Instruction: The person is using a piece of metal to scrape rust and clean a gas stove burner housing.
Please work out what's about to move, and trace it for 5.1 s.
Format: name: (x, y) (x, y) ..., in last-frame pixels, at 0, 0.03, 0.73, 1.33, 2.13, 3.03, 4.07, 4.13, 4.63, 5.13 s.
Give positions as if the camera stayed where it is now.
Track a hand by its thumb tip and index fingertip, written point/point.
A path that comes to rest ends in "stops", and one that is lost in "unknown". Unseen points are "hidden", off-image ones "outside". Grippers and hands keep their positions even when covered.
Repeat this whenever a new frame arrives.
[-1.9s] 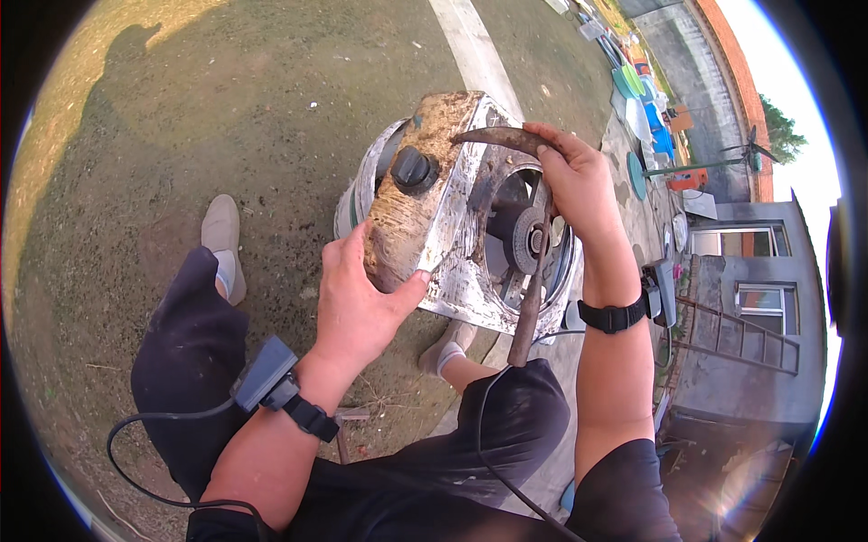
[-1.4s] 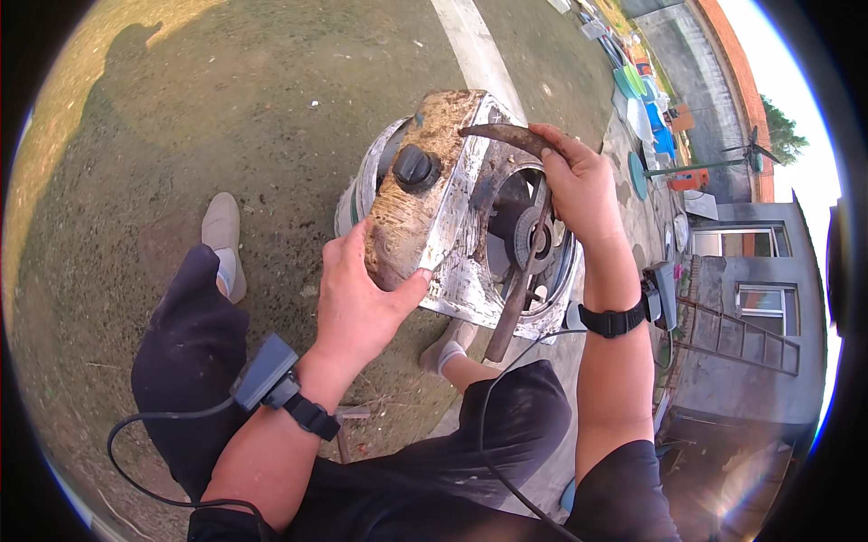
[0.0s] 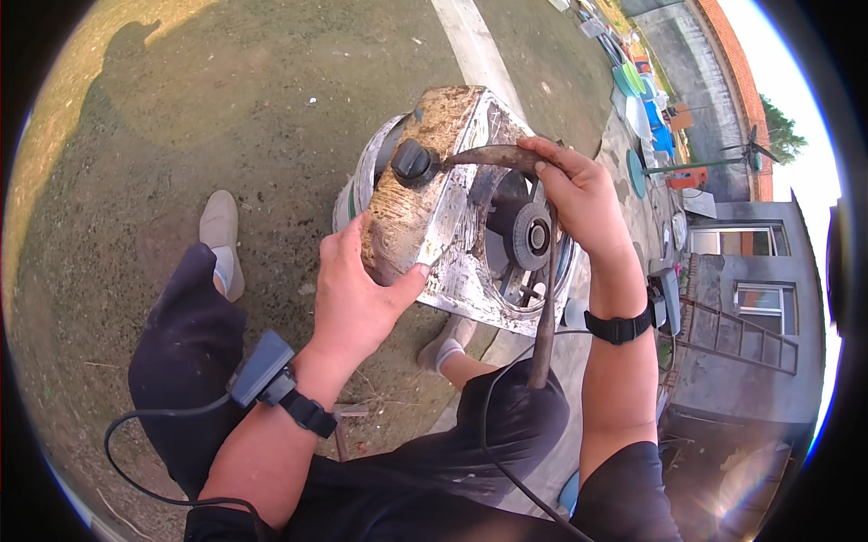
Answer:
rusty curved metal sickle: (498, 156) (497, 150) (507, 140) (501, 138) (500, 116) (500, 142) (497, 181) (497, 183) (488, 227) (336, 250)
greasy single-burner gas stove: (469, 214) (468, 213) (470, 212) hidden hidden (472, 213) (478, 214) (479, 213) (487, 208) (487, 208)
right hand: (544, 166)/(527, 148) (542, 167)/(525, 150) (549, 157)/(532, 138) (542, 150)/(524, 133) (538, 131)/(519, 115) (534, 144)/(512, 128) (531, 206)/(512, 181) (539, 209)/(522, 180) (501, 280)/(515, 230) (353, 336)/(358, 267)

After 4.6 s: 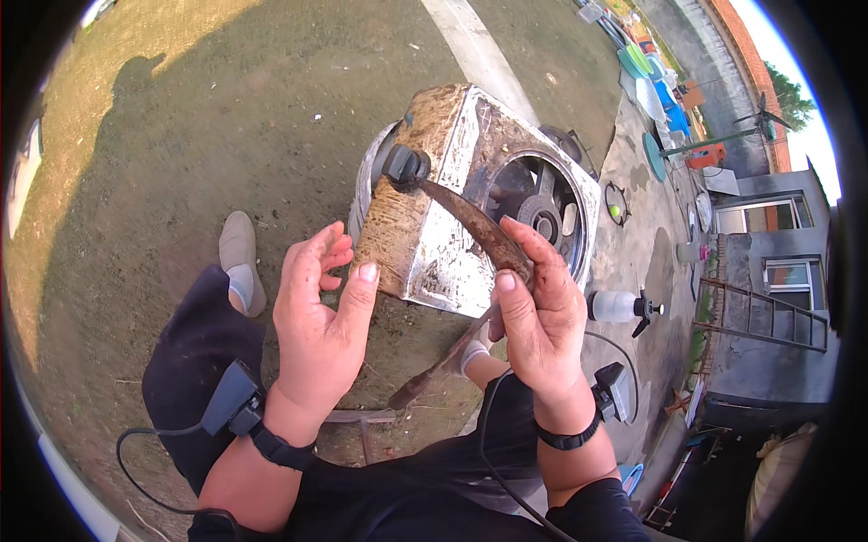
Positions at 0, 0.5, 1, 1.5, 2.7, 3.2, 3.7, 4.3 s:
rusty curved metal sickle: (477, 225) (330, 261) (322, 162) (357, 152) (359, 150) (352, 166) (361, 161) (351, 171)
left hand: (373, 271)/(338, 229) (351, 303)/(347, 276) (299, 173)/(304, 186) (344, 158)/(347, 140) (340, 159)/(345, 143) (331, 173)/(339, 157) (344, 166)/(347, 150) (338, 171)/(344, 155)
right hand: (495, 277)/(507, 225) (355, 341)/(350, 275) (461, 254)/(489, 199) (440, 247)/(488, 193) stops

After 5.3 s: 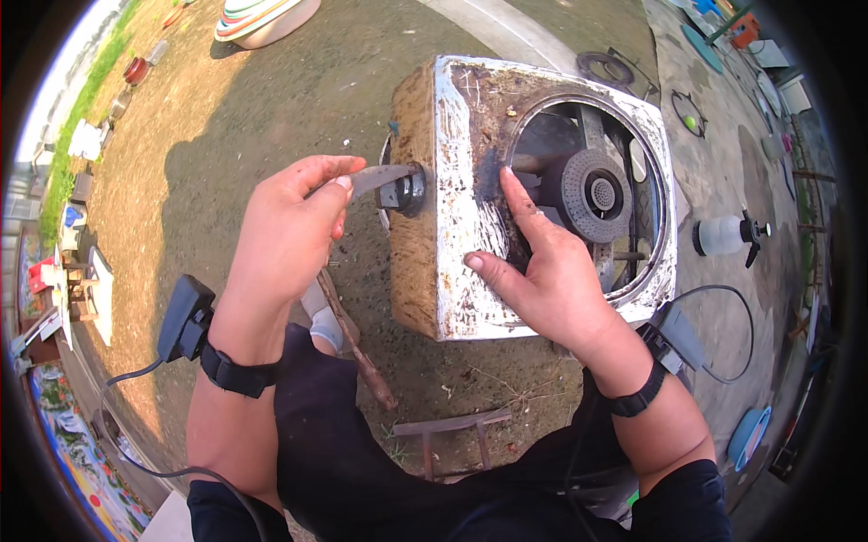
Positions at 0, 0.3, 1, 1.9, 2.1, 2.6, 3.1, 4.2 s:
rusty curved metal sickle: (366, 179) (370, 175) (374, 202) (366, 196) (367, 199) (370, 198) (374, 213) (329, 226)
left hand: (347, 181)/(357, 168) (348, 179)/(360, 166) (347, 217)/(360, 189) (337, 217)/(354, 186) (336, 221)/(356, 190) (334, 219)/(357, 191) (337, 235)/(366, 205) (316, 239)/(322, 217)

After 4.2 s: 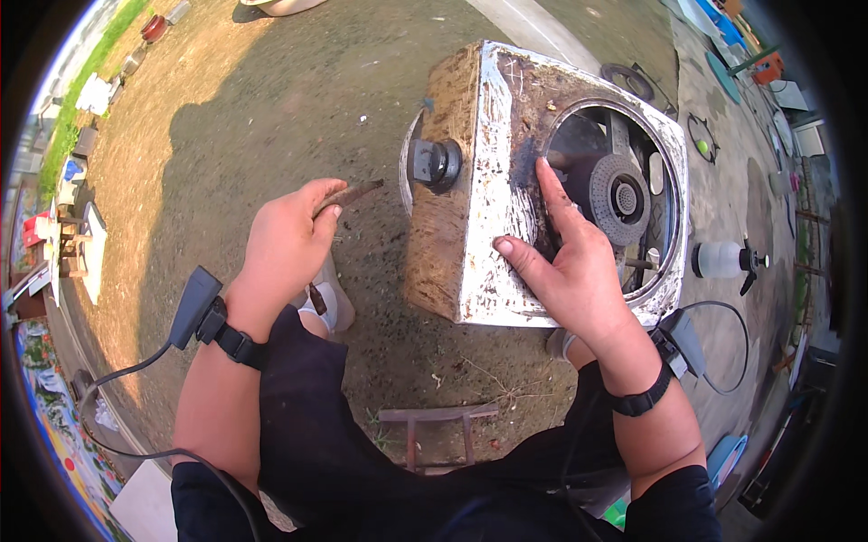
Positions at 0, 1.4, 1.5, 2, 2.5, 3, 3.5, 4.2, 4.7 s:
rusty curved metal sickle: (345, 196) (349, 166) (369, 164) (283, 203) (343, 201) (424, 202) (422, 200) (420, 190) (420, 190)
left hand: (330, 209)/(338, 187) (338, 184)/(342, 175) (359, 180)/(366, 154) (330, 241)/(369, 217) (395, 267)/(404, 219) (398, 263)/(412, 212) (403, 260)/(413, 214) (398, 247)/(414, 203) (383, 236)/(405, 194)

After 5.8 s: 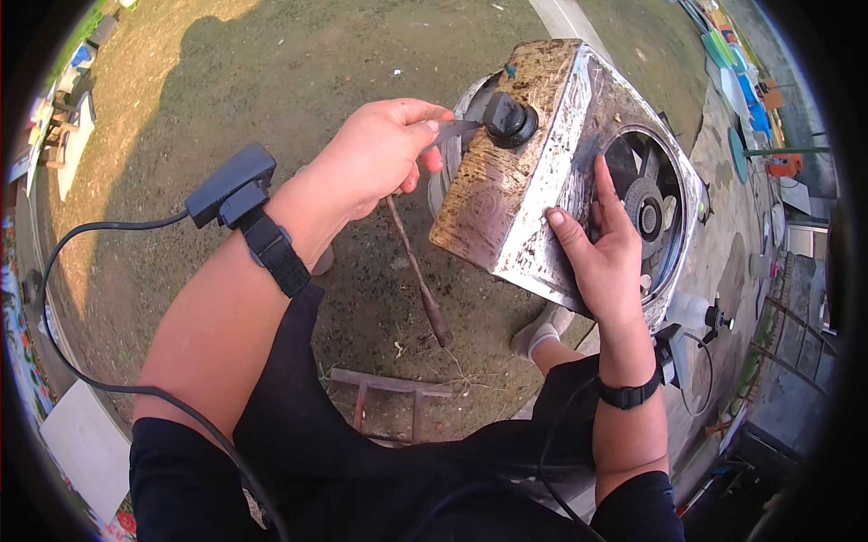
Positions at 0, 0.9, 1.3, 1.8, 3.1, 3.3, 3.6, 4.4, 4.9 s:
rusty curved metal sickle: (445, 130) (457, 146) (485, 140) (473, 105) (503, 104) (505, 116) (482, 96) (484, 105) (489, 86)
left hand: (437, 130)/(452, 123) (442, 141)/(451, 136) (464, 144)/(479, 130) (449, 110)/(465, 95) (489, 96)/(489, 90) (486, 104)/(491, 92) (466, 92)/(468, 83) (457, 106)/(477, 86) (463, 100)/(485, 83)

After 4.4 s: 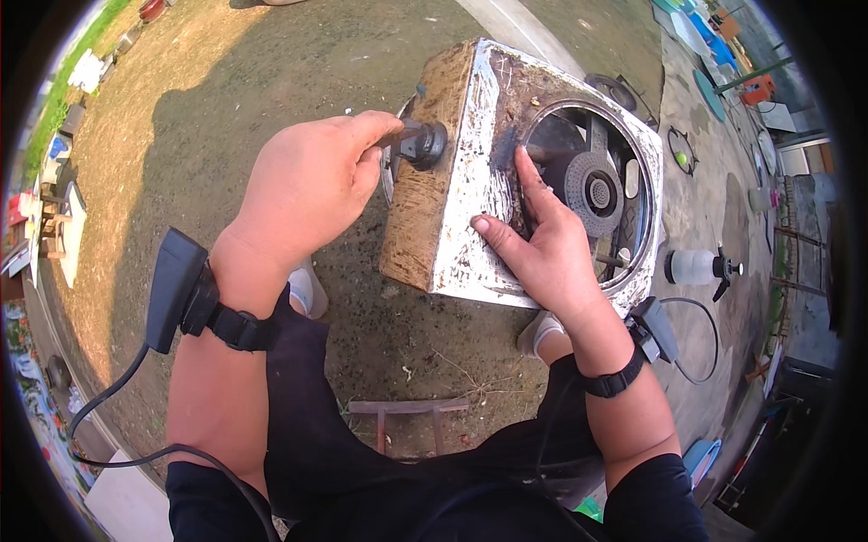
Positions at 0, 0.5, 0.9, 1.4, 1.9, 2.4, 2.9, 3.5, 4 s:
rusty curved metal sickle: (393, 137) (394, 117) (411, 128) (407, 125) (388, 120) (369, 116) (344, 137) (331, 144) (397, 141)
greasy single-burner gas stove: (523, 175) (524, 174) (523, 174) (525, 174) (525, 174) (525, 173) (522, 173) (533, 174) (561, 188)
left hand: (367, 147)/(383, 120) (373, 139)/(391, 114) (378, 141)/(400, 119) (374, 137)/(395, 117) (384, 146)/(405, 126) (352, 136)/(365, 108) (337, 148)/(339, 126) (324, 156)/(328, 134) (385, 145)/(399, 126)
right hand: (480, 225)/(523, 158) (480, 224)/(525, 152) (479, 227)/(521, 158) (479, 224)/(523, 155) (477, 229)/(522, 156) (476, 227)/(523, 157) (483, 238)/(534, 160) (514, 230)/(543, 172) (659, 199)/(678, 190)

